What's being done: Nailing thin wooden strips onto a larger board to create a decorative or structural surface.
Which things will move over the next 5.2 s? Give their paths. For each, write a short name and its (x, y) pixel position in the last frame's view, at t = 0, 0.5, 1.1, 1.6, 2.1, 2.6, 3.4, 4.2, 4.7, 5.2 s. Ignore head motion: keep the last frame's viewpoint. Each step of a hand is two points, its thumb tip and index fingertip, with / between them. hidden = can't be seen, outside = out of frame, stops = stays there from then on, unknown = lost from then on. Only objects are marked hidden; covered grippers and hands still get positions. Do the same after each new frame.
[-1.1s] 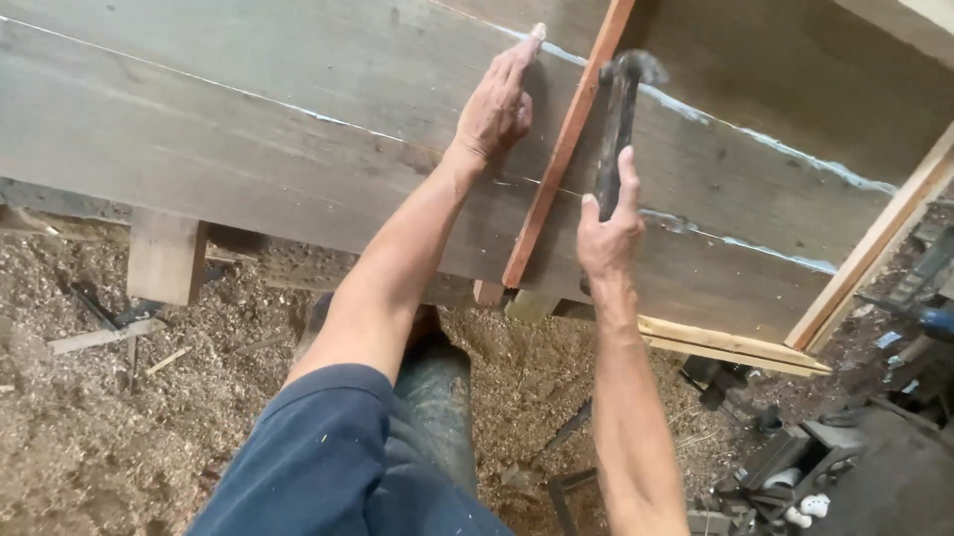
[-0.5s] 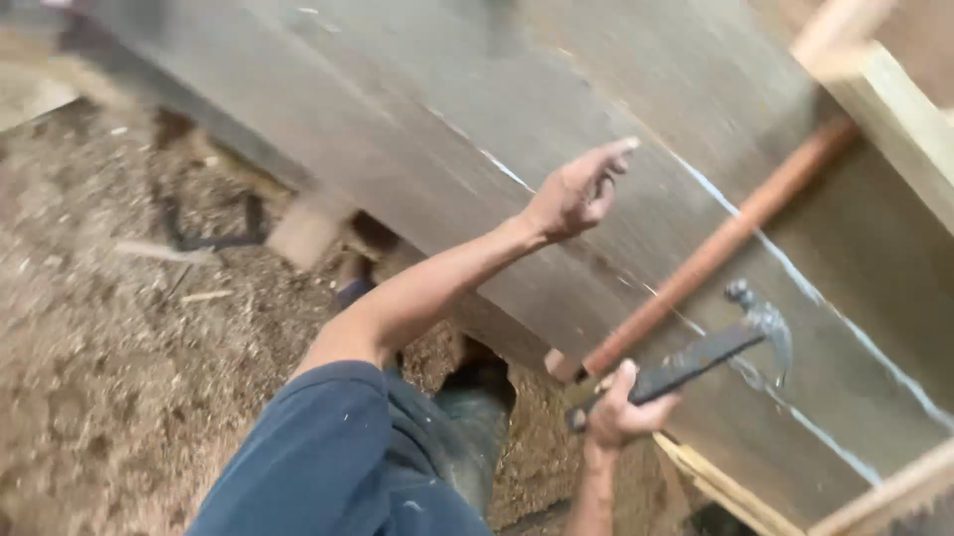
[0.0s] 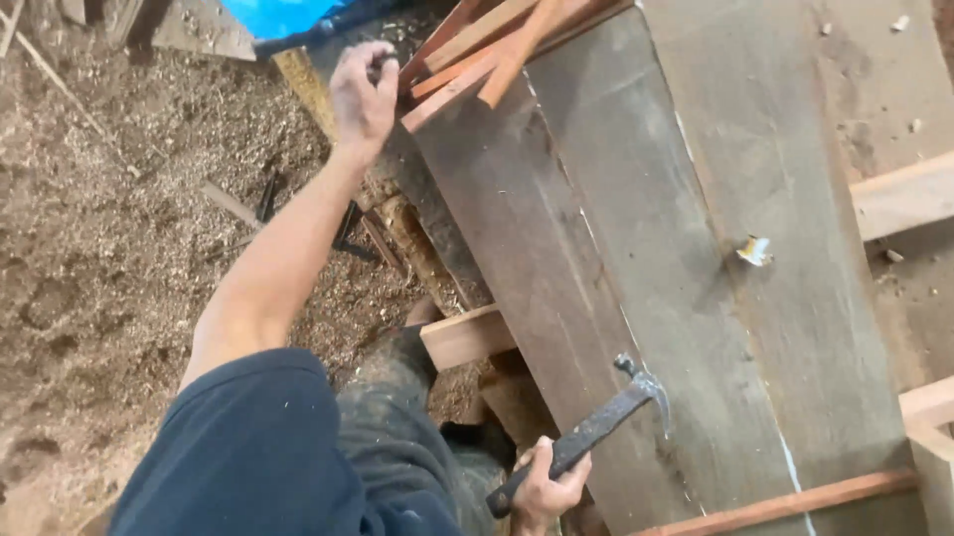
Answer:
claw hammer with dark handle: (589, 432) (559, 387) (630, 533) outside outside outside outside outside (572, 361) hidden
small metal nail: hidden hidden (563, 191) (622, 197) (772, 407) hidden hidden hidden hidden hidden
small crumpled white and yellow tube: (754, 252) (754, 252) (754, 252) (754, 252) (754, 252) hidden hidden hidden (589, 142) hidden
left hand: (393, 62)/(396, 50) (403, 26)/(402, 29) (579, 198)/(589, 184) (640, 206)/(638, 201) (771, 407)/(788, 404) (830, 495)/(887, 494) (781, 448)/(835, 450) (750, 338)/(777, 325) (578, 141)/(600, 133) (261, 149)/(237, 120)
right hand: (548, 438)/(571, 435) (518, 402)/(540, 400) (598, 530)/(611, 526) outside outside outside outside outside (538, 377)/(594, 356) (378, 55)/(436, 23)

